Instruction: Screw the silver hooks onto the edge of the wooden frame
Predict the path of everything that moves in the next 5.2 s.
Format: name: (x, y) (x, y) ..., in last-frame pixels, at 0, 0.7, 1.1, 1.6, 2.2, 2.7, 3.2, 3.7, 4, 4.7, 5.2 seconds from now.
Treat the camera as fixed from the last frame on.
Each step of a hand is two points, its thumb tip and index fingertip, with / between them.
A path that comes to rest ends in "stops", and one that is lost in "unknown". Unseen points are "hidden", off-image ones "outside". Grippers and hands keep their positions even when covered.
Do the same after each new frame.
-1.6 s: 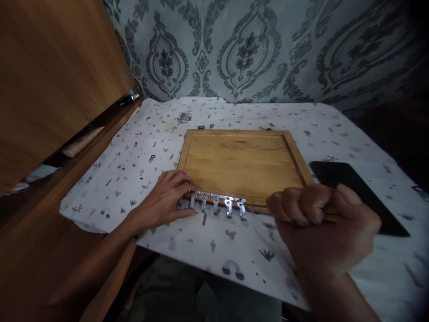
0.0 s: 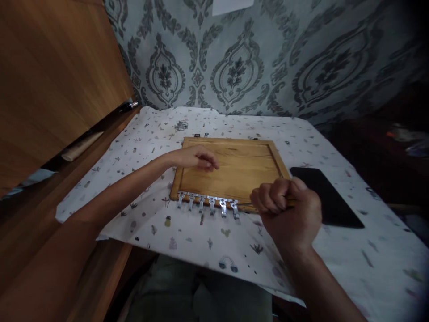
yellow and black screwdriver: (267, 204) (269, 201) (272, 201) (271, 201) (273, 201) (270, 201) (262, 201) (267, 197) (263, 194) (259, 191) (258, 187)
right hand: (280, 174)/(286, 210) (285, 171)/(283, 208) (287, 171)/(287, 210) (293, 170)/(288, 209) (285, 172)/(288, 211) (283, 172)/(286, 210) (272, 174)/(275, 213) (282, 168)/(287, 206) (279, 164)/(286, 201) (272, 160)/(277, 198) (276, 156)/(268, 190)

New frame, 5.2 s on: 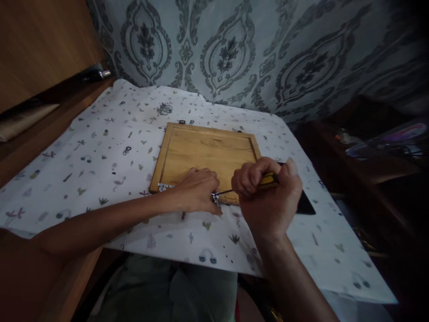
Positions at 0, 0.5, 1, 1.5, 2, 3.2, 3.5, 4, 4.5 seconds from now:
yellow and black screwdriver: (251, 184) (243, 177) (247, 173) (248, 174) (249, 176) (250, 179) (250, 178) (251, 182) (244, 178)
right hand: (279, 150)/(261, 187) (265, 161)/(247, 166) (258, 164)/(260, 156) (241, 172)/(255, 171) (248, 172)/(244, 162) (233, 177)/(252, 179) (240, 181)/(243, 166) (231, 185)/(242, 181) (223, 185)/(237, 182)

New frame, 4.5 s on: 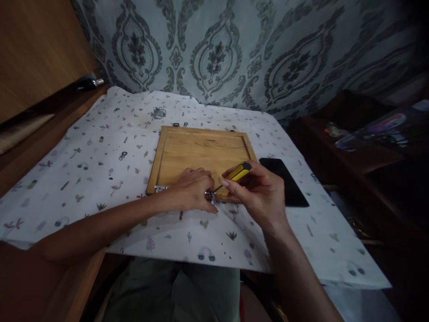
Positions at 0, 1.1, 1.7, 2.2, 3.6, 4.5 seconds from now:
yellow and black screwdriver: (235, 175) (238, 176) (250, 180) (251, 181) (241, 179) (242, 178)
left hand: (215, 210)/(210, 196) (216, 210)/(208, 197) (217, 211)/(208, 196) (216, 211)/(208, 196) (218, 212)/(208, 198) (155, 128)/(152, 122)
right hand: (215, 183)/(229, 180) (217, 180)/(228, 180) (232, 178)/(239, 181) (232, 178)/(240, 183) (223, 178)/(233, 179) (229, 177)/(230, 186)

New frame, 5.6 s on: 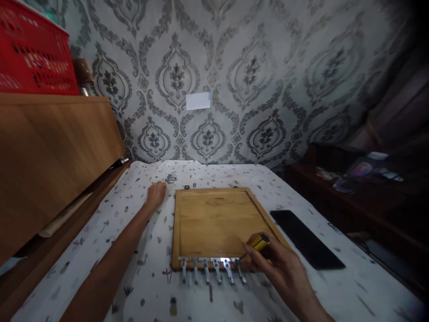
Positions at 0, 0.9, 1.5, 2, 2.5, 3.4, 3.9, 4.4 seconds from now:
yellow and black screwdriver: (257, 244) (258, 246) (265, 250) (267, 250) (269, 250) stops
right hand: (245, 244)/(250, 254) (245, 246)/(253, 254) (251, 249)/(259, 263) (256, 247)/(259, 259) (258, 248)/(263, 260) (263, 247)/(269, 260) stops

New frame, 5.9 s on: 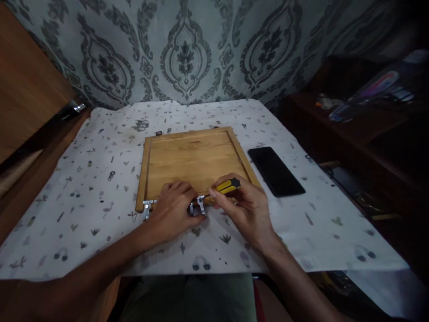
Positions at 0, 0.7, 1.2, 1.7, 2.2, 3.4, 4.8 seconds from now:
yellow and black screwdriver: (224, 188) (227, 188) (221, 189) (218, 185) (223, 189) (215, 184) (204, 188)
right hand: (208, 189)/(214, 193) (209, 189)/(215, 194) (203, 191)/(210, 195) (195, 189)/(210, 183) (201, 191)/(208, 191) (199, 184)/(213, 185) (201, 185)/(204, 178)

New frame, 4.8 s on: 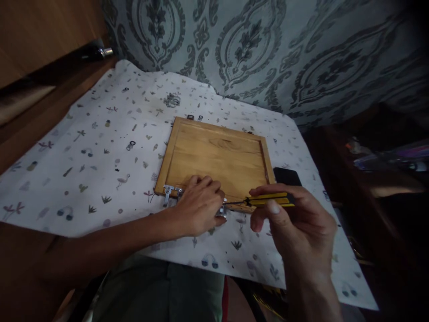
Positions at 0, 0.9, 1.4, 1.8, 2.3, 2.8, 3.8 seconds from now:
yellow and black screwdriver: (264, 200) (270, 205) (268, 207) (266, 207) (264, 209) (258, 206) (258, 203)
right hand: (264, 197)/(264, 189) (271, 205)/(279, 191) (267, 206)/(279, 195) (262, 204)/(275, 201) (259, 207)/(269, 204) (259, 203)/(267, 194) (261, 204)/(267, 188)

